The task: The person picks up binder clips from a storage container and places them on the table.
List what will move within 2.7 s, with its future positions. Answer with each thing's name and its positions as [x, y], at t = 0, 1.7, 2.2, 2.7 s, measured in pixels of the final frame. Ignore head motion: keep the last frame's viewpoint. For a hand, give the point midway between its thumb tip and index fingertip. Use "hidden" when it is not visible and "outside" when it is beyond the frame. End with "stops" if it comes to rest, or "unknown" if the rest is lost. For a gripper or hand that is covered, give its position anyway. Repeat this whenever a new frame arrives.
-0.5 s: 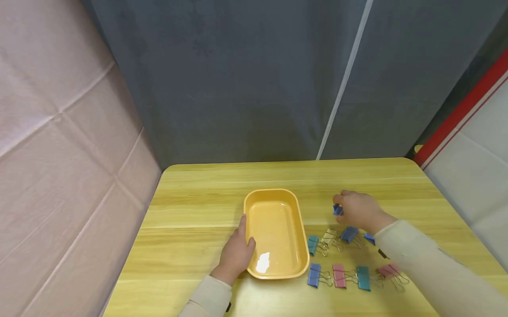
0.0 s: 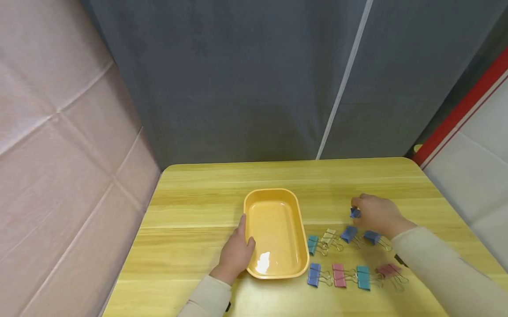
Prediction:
blue binder clip: [355, 212] [404, 232] hidden hidden
right hand: [355, 218] [407, 241] unknown

